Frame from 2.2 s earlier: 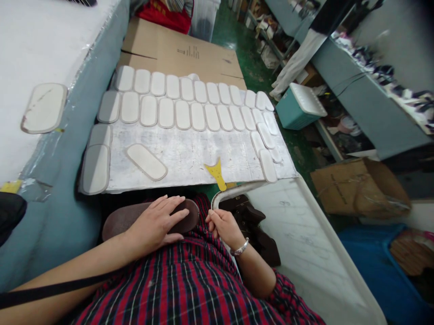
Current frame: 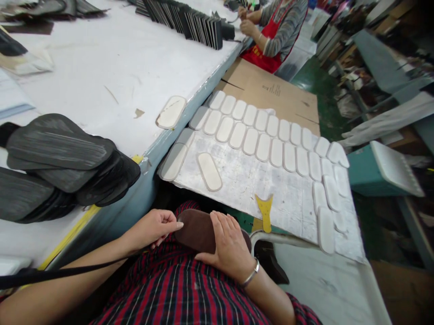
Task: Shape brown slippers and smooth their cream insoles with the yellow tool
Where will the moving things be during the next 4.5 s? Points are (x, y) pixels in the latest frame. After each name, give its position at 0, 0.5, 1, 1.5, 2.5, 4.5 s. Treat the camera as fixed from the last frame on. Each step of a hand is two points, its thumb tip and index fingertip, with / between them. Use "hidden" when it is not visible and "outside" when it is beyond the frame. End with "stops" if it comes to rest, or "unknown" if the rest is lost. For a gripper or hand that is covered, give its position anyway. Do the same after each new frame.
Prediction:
left hand: (184, 221)/(173, 230) (193, 225)/(177, 233) (180, 223)/(169, 233) (178, 224)/(168, 232) (181, 226)/(186, 213) (184, 225)/(184, 211)
right hand: (196, 259)/(210, 214) (198, 256)/(210, 214) (186, 254)/(198, 212) (187, 253)/(197, 212) (205, 273)/(209, 236) (228, 266)/(245, 229)

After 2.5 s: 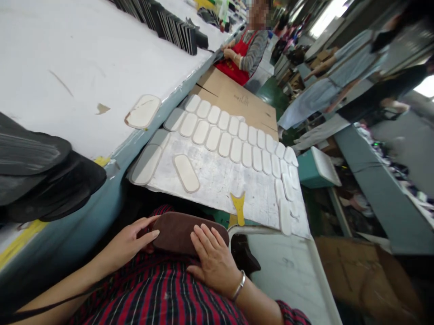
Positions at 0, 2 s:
right hand: (187, 272)/(190, 236) (209, 262)/(223, 224)

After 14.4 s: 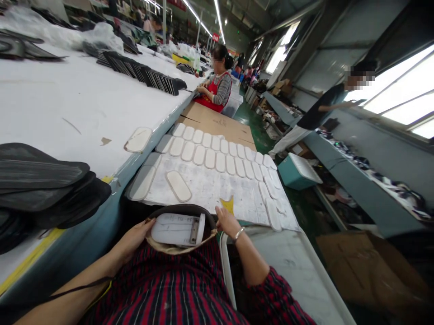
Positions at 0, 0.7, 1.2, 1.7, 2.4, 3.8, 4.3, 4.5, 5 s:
left hand: (160, 222)/(162, 220) (157, 226)/(163, 224) (161, 230)/(161, 212) (168, 217)/(164, 222) (156, 221)/(149, 234) (154, 224)/(146, 235) unknown
right hand: (211, 212)/(213, 215) (196, 227)/(200, 224) (210, 233)/(214, 221) (207, 218)/(208, 223) (218, 236)/(221, 245) (218, 228)/(217, 239) (220, 235)/(218, 243) (220, 234)/(219, 244) (216, 234)/(218, 245)

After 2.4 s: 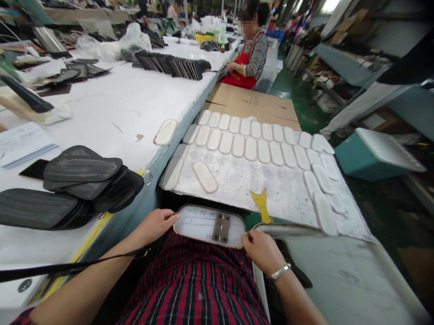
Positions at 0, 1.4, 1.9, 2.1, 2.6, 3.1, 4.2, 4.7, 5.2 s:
right hand: (246, 235)/(250, 246) (246, 227)/(244, 239) (248, 234)/(246, 244) (248, 233)/(246, 244) (243, 233)/(246, 246) (244, 239)/(247, 246) (246, 236)/(246, 239) (242, 221)/(247, 230) (244, 221)/(246, 232)

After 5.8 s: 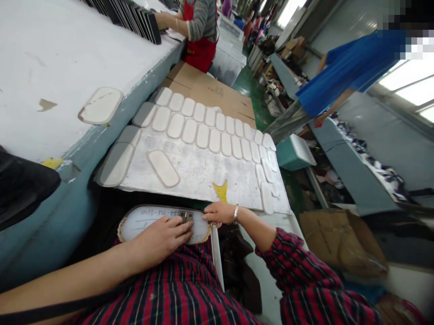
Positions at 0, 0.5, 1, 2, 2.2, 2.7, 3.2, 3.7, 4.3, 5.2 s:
brown leather slipper piece on a white hinged form: (165, 225) (165, 227) (169, 228) (167, 228) (167, 228) (167, 228) (167, 228) (163, 215) (166, 220) (164, 223)
cream oval insole: (163, 168) (163, 168) (163, 168) (163, 168) (163, 168) (166, 173) (179, 157) (168, 240) (165, 229) (162, 227)
left hand: (182, 243)/(194, 235) (183, 240)/(194, 234) (108, 213)/(103, 227) (127, 211)/(112, 222) (137, 177)/(134, 178) (158, 153)/(154, 152) (169, 142)/(162, 146) (95, 209)/(124, 204) (135, 230)/(131, 211) (170, 257)/(180, 227)
right hand: (201, 219)/(211, 221) (200, 217)/(211, 221) (199, 233)/(207, 246) (211, 212)/(211, 232) (199, 191)/(202, 193) (174, 196)/(180, 180) (181, 179)/(197, 154) (188, 262)/(190, 215) (175, 253)/(180, 211) (176, 247)/(183, 204)

